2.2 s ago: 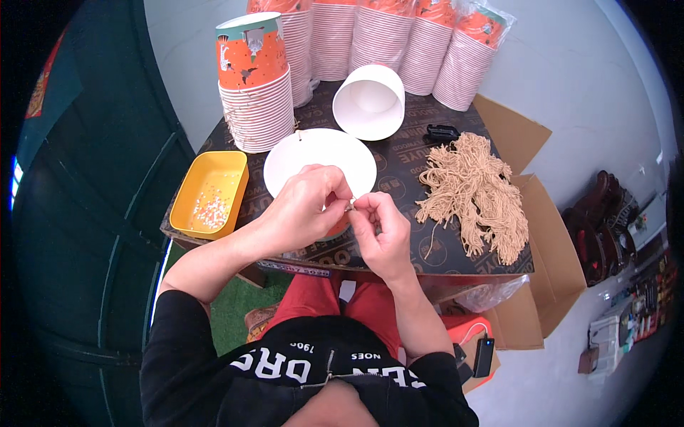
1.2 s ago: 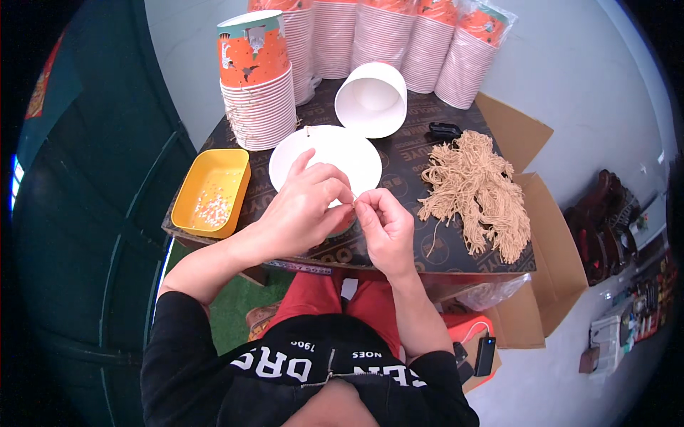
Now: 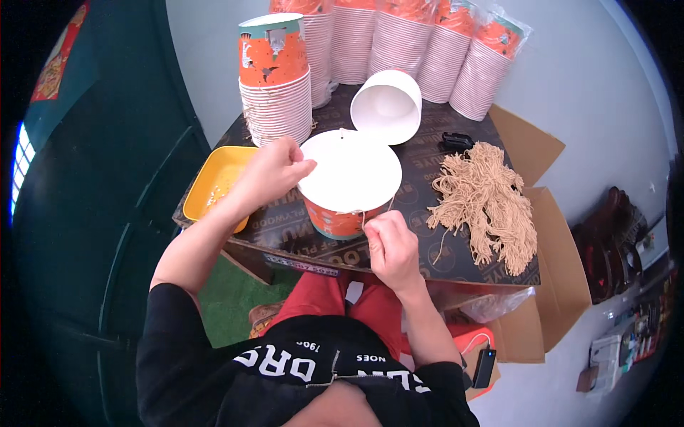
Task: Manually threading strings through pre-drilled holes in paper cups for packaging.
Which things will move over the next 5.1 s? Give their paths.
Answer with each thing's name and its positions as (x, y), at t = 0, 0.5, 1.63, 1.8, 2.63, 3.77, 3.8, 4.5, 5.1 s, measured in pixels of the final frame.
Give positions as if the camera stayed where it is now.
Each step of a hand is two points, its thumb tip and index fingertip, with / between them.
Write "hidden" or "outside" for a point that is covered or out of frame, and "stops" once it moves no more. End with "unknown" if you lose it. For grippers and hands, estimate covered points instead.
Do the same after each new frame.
orange paper cup with teal base: (348, 181) (317, 159) (244, 2) (262, 15) (262, 51) (270, 51) stops
tan twine string: (374, 218) (317, 242) hidden hidden hidden hidden hidden hidden hidden
orange paper cup with teal base: (385, 111) (385, 111) (385, 111) (385, 111) (385, 111) (382, 114) (380, 114) (377, 122) (364, 132)
left hand: (306, 162)/(293, 157) (273, 116)/(263, 116) (296, 10)/(294, 10) (307, 32)/(303, 32) (303, 46)/(300, 26) (347, 116)/(343, 115) (345, 116)/(342, 115) (339, 133)/(337, 116) (323, 110)/(323, 112)
right hand: (369, 229)/(372, 227) (418, 227)/(416, 217) (429, 233)/(424, 229) (430, 232)/(424, 229) (425, 233)/(420, 231) (424, 230)/(418, 230) (423, 230)/(417, 229) (410, 140)/(412, 132) (451, 181)/(442, 175)

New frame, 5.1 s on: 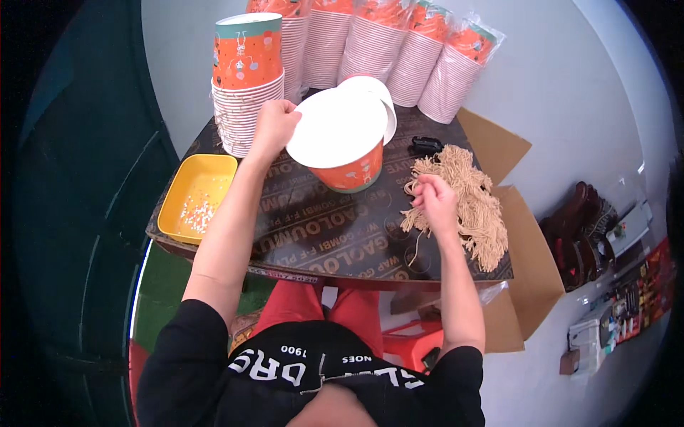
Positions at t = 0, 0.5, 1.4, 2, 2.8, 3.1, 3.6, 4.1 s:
orange paper cup with teal base: (339, 139) (313, 178) (323, 183) stops
tan twine string: (417, 247) (417, 247) (360, 259) (368, 257) (383, 239) (375, 229) (383, 236) (392, 242)
left hand: (298, 116)/(298, 118) (297, 137)/(297, 136) (352, 255)/(333, 267) (344, 243)/(331, 265) (324, 240)/(321, 242) (320, 241)/(315, 245) (318, 236)/(313, 240) (335, 179)/(348, 170)
right hand: (425, 186)/(416, 180) (428, 252)/(428, 247) (363, 260)/(372, 258) (355, 261)/(361, 260) (361, 230)/(365, 235) (359, 218)/(363, 223) (355, 214)/(360, 219) (350, 209)/(355, 212)

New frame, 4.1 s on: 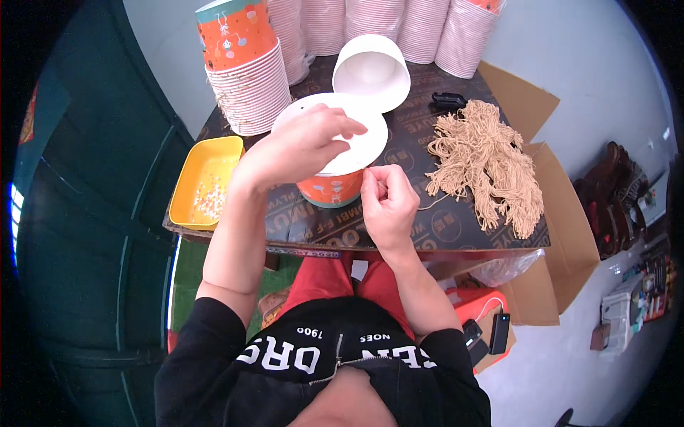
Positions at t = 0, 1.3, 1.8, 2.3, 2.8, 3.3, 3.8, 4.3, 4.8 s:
tan twine string: (417, 208) (419, 206) (387, 191) (385, 153) (379, 149) stops
left hand: (344, 143)/(359, 131) (351, 163)/(348, 164) (367, 158)/(360, 165) (375, 170)/(373, 167) (373, 162)/(371, 162) (371, 158)/(366, 155) (369, 162)/(369, 155) (362, 154)/(360, 148) (370, 154)/(366, 148)
right hand: (367, 175)/(373, 178) (366, 177)/(371, 177) (367, 188)/(369, 186) (406, 170)/(397, 169) (381, 168)/(385, 155) (379, 171)/(383, 165) (384, 162)/(381, 156) (387, 156)/(381, 144) (379, 157)/(372, 147)

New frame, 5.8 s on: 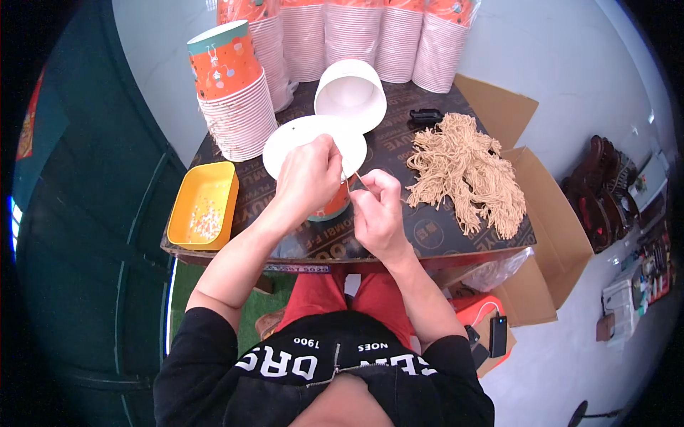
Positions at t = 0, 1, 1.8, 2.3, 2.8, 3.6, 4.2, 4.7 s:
orange paper cup with teal base: (316, 165) (321, 168) (324, 167) (325, 167) (327, 169) (322, 167) (332, 209) (322, 180)
tan twine string: (356, 179) (350, 185) (352, 179) (359, 184) (369, 189) (390, 202) (404, 210) (326, 149)
left hand: (334, 156)/(330, 156) (342, 179)/(340, 176) (342, 173)/(343, 168) (342, 180)/(339, 179) (337, 182)/(334, 184) (307, 195)/(306, 176) (282, 244)/(293, 235) (327, 215)/(328, 210)
right hand: (357, 198)/(353, 193) (354, 177)/(356, 177) (360, 180)/(353, 181) (363, 189)/(363, 185) (391, 192)/(384, 203) (339, 197)/(345, 181) (376, 160)/(369, 154) (363, 180)/(344, 172)

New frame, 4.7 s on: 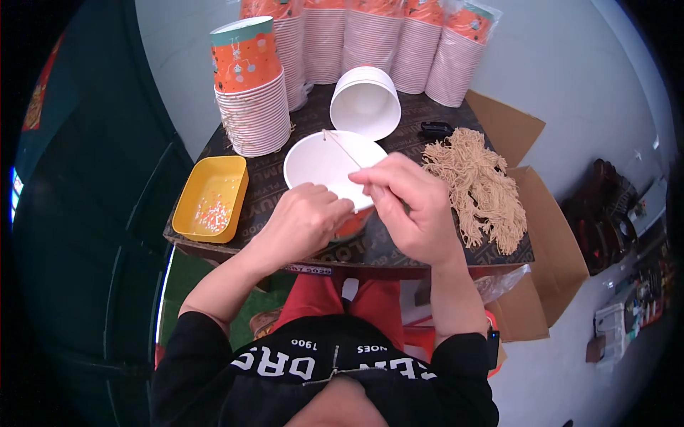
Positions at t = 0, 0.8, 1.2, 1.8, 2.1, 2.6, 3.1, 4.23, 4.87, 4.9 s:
orange paper cup with teal base: (336, 183) (336, 172) (336, 172) (336, 172) (336, 172) (336, 172) (336, 172) (336, 172) (319, 181) (318, 181)
tan twine string: (346, 153) (388, 190) (376, 219) (346, 216) (347, 214) (388, 176) (385, 180) (385, 167) (364, 177) (363, 178)
left hand: (338, 218)/(339, 213) (372, 253)/(370, 231) (340, 251)/(339, 255) (328, 254)/(324, 256) (325, 246)/(323, 250) (323, 241)/(321, 245) (323, 242)/(321, 245) (344, 167)/(348, 160) (347, 181)/(350, 185) (345, 179)/(350, 182)
right hand: (380, 186)/(362, 177) (443, 209)/(420, 189) (402, 215)/(393, 202) (340, 256)/(338, 244) (353, 242)/(354, 238) (392, 203)/(396, 198) (366, 213)/(371, 212) (362, 200)/(366, 200) stops

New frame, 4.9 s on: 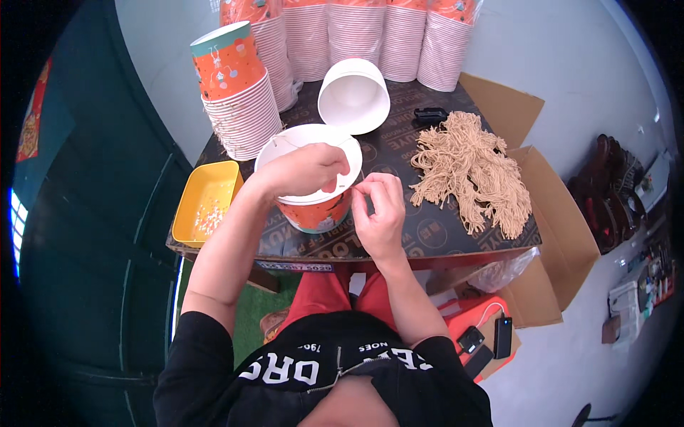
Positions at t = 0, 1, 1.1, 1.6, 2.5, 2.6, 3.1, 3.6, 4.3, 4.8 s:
tan twine string: (354, 171) (366, 164) (366, 164) (364, 167) (349, 183) (349, 182) (353, 179) (353, 181) (353, 173) (355, 180)
left hand: (336, 174)/(342, 177) (340, 179)/(333, 180) (341, 179)/(333, 183) (350, 179)/(343, 186) (349, 180)/(344, 181) (348, 180)/(343, 181) (348, 184)/(346, 182) (352, 179)/(347, 176) (346, 183)/(343, 176) (349, 185)/(342, 180)
right hand: (357, 192)/(361, 190) (354, 195)/(358, 194) (353, 194)/(356, 193) (356, 191)/(357, 189) (374, 166)/(374, 162) (371, 174)/(370, 170) (359, 184)/(362, 180) (356, 189)/(357, 185) (361, 178)/(358, 173) (359, 184)/(356, 179)

